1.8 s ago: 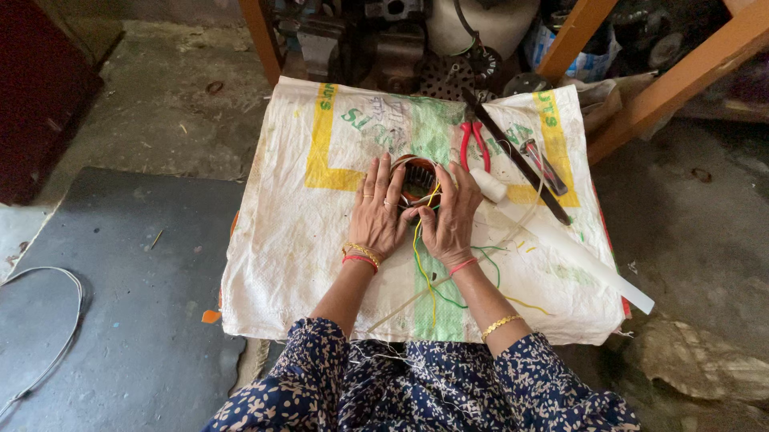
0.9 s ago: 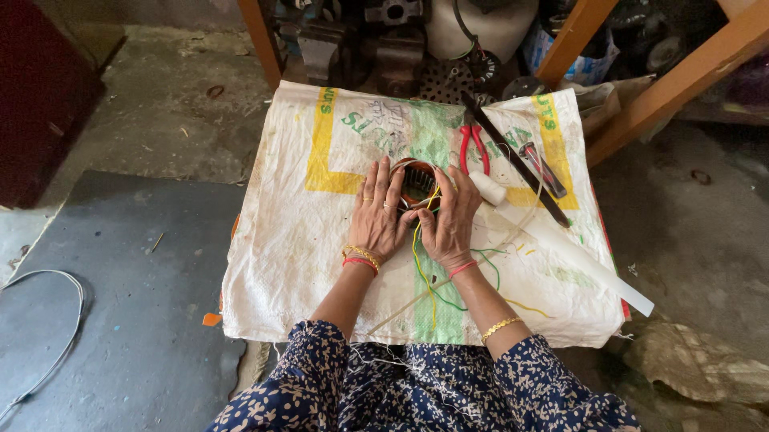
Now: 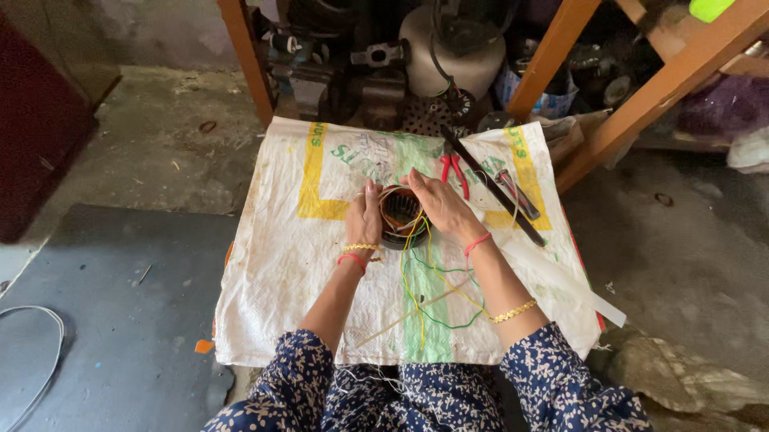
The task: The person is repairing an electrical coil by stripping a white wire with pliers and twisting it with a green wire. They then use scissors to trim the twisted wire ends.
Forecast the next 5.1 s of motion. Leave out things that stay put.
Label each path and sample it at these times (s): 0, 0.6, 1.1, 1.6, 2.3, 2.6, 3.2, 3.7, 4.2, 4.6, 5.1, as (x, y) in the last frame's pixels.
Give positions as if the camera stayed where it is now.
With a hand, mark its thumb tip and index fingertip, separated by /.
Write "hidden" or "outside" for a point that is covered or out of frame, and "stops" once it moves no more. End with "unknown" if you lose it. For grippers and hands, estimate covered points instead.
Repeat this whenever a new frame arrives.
left hand: (369, 186)/(380, 192) (371, 213)/(365, 196) (406, 233)/(370, 192) (368, 224)/(370, 199) (373, 231)/(376, 198) (346, 211)/(352, 195) (342, 212)/(323, 189) (345, 231)/(329, 203) (352, 231)/(343, 211) (366, 215)/(376, 227) (336, 201)/(329, 198)
right hand: (413, 172)/(403, 183) (457, 169)/(413, 180) (455, 179)/(417, 174) (471, 190)/(424, 185) (437, 195)/(418, 192) (444, 172)/(434, 175) (356, 207)/(353, 183) (357, 225)/(350, 192) (433, 181)/(438, 166) (463, 170)/(428, 191) (477, 190)/(435, 199)

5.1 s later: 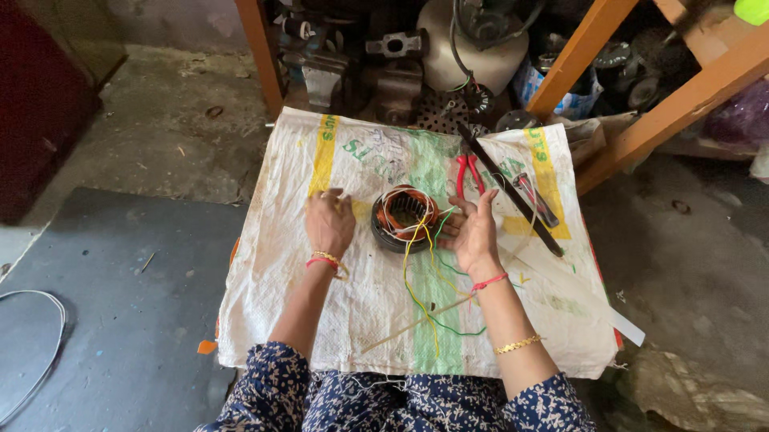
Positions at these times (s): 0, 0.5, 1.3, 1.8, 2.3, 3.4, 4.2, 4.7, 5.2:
long white wire sleeve: (469, 298) (469, 298) (469, 298) (469, 298) (469, 298) (469, 298) (469, 298) (465, 296) (493, 282)
left hand: (346, 198)/(338, 194) (326, 205)/(305, 185) (363, 208)/(357, 186) (373, 203)/(380, 189) stops
right hand: (494, 194)/(448, 200) (481, 202)/(440, 206) (480, 206)/(443, 208) (477, 195)/(436, 189) (473, 193)/(428, 189) (470, 193)/(429, 190) (468, 196)/(443, 200) (447, 296)/(447, 284) (445, 311)/(440, 310)

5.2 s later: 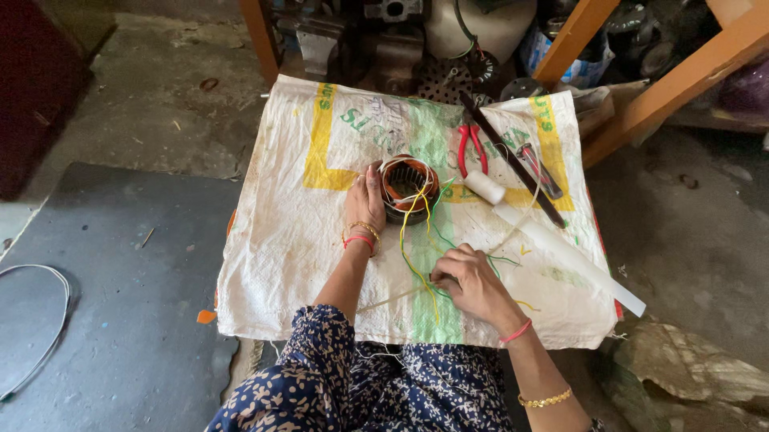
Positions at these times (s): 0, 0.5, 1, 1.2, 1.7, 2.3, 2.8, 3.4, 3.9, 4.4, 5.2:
long white wire sleeve: (493, 250) (442, 280) (489, 259) (490, 256) (488, 262) (481, 259) (480, 258) (467, 242) (472, 246) (474, 262) (489, 282)
green and yellow lead wires: (424, 270) (427, 268) (437, 266) (437, 266) (437, 266) (437, 266) (425, 276) (441, 263) (449, 267) stops
left hand: (370, 170)/(380, 163) (372, 171)/(381, 165) (372, 182)/(359, 176) (389, 275)/(370, 246) (387, 313)/(387, 297) (374, 289)/(372, 286) (362, 282)/(361, 278) (336, 268)/(339, 268) (327, 235)/(333, 242) (335, 226)/(340, 235) (338, 230)/(340, 239)
right hand: (444, 283)/(440, 281) (456, 281)/(440, 274) (500, 245)/(488, 235) (519, 232)/(508, 220) (496, 234)/(505, 225) (489, 239)/(503, 230) (423, 289)/(423, 265) (447, 267)/(448, 251) (493, 241)/(486, 235) (503, 263)/(504, 259) (527, 214)/(540, 203)

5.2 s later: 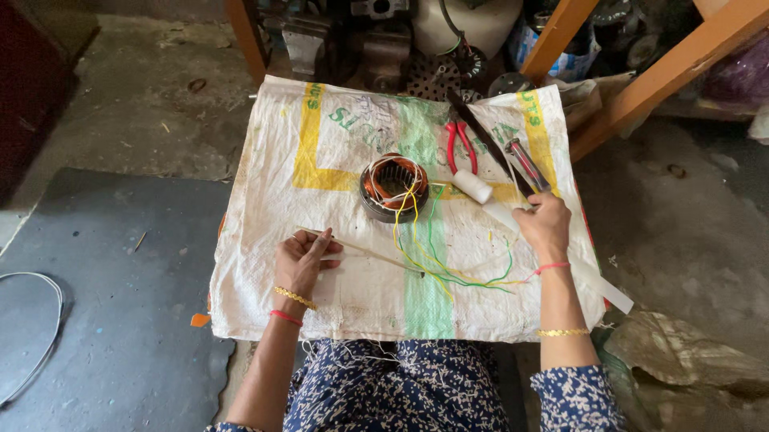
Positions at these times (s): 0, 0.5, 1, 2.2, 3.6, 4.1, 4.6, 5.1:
long white wire sleeve: (481, 278) (498, 279) (477, 260) (420, 284) (433, 300) (428, 307) (405, 373) (395, 419)
green and yellow lead wires: (441, 266) (441, 266) (441, 266) (424, 276) (431, 274) (426, 270) (450, 256) (447, 259)
left hand: (328, 232)/(331, 240) (326, 231)/(330, 240) (294, 228)/(303, 237) (317, 238)/(326, 235) (332, 247)/(324, 264) (396, 338)/(394, 334) (319, 361)/(324, 350) (375, 251)/(390, 269)
right hand: (518, 209)/(530, 198) (541, 228)/(541, 222) (517, 225)/(522, 221) (430, 288)/(426, 261) (468, 262)/(477, 244) (423, 291)/(430, 266) (455, 265)/(457, 248) (455, 270)/(463, 249)

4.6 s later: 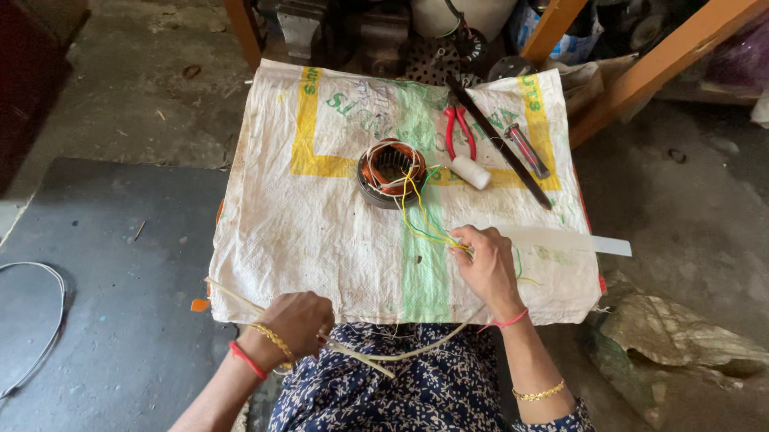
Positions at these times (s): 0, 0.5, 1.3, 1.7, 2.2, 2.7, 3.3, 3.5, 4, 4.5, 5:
red-handled pliers: (457, 120) (457, 120) (448, 118) (473, 105) (417, 262) (412, 250) (412, 253) (412, 253) (410, 254) (405, 254) (402, 248)
long white wire sleeve: (402, 356) (393, 400) (421, 407) (401, 403) (432, 413) (432, 413) (432, 411) (432, 410) (431, 414) stops
left hand: (317, 346)/(322, 335) (371, 236)/(386, 254) (371, 231)/(385, 234) (373, 235)/(382, 229) (365, 233)/(374, 226) (366, 232)/(374, 223) (367, 232)/(376, 223) (369, 232)/(375, 231) stops
right hand: (451, 249)/(453, 233) (452, 254)/(459, 233) (444, 144)/(456, 135) (479, 132)/(482, 133) (415, 286)/(422, 286) (409, 273)/(418, 260) (413, 277)/(427, 268) (412, 278)/(416, 259) (411, 279)/(426, 268) (414, 278)/(427, 255) (398, 285)/(423, 259)

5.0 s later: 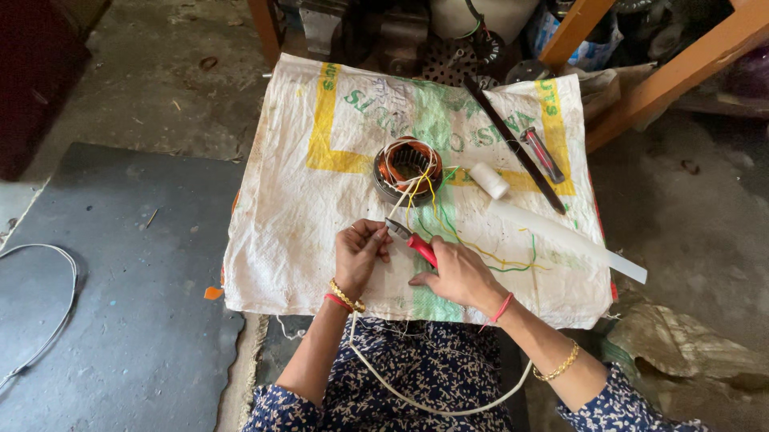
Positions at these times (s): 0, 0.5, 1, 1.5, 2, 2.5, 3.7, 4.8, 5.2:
red-handled pliers: (417, 244) (415, 242) (416, 241) (417, 251) (421, 247) (422, 247) (419, 249) (401, 219) (395, 213)
long white wire sleeve: (436, 413) (435, 412) (436, 412) (439, 417) (425, 404) (338, 404) (336, 399) (362, 377) (383, 376)
left hand: (384, 230)/(386, 229) (382, 229)/(385, 229) (381, 229)/(384, 229) (382, 233)/(384, 232) (386, 230)/(390, 229) (387, 230)/(392, 236) (393, 235)/(417, 222) (384, 192)/(389, 183) (371, 181)/(376, 199)
right hand: (411, 281)/(436, 256) (421, 268)/(437, 251) (422, 266)/(435, 250) (437, 275)/(441, 250) (436, 272)/(427, 251) (443, 276)/(421, 244) (409, 286)/(419, 262) (370, 251)/(392, 248) (363, 241)/(390, 238)

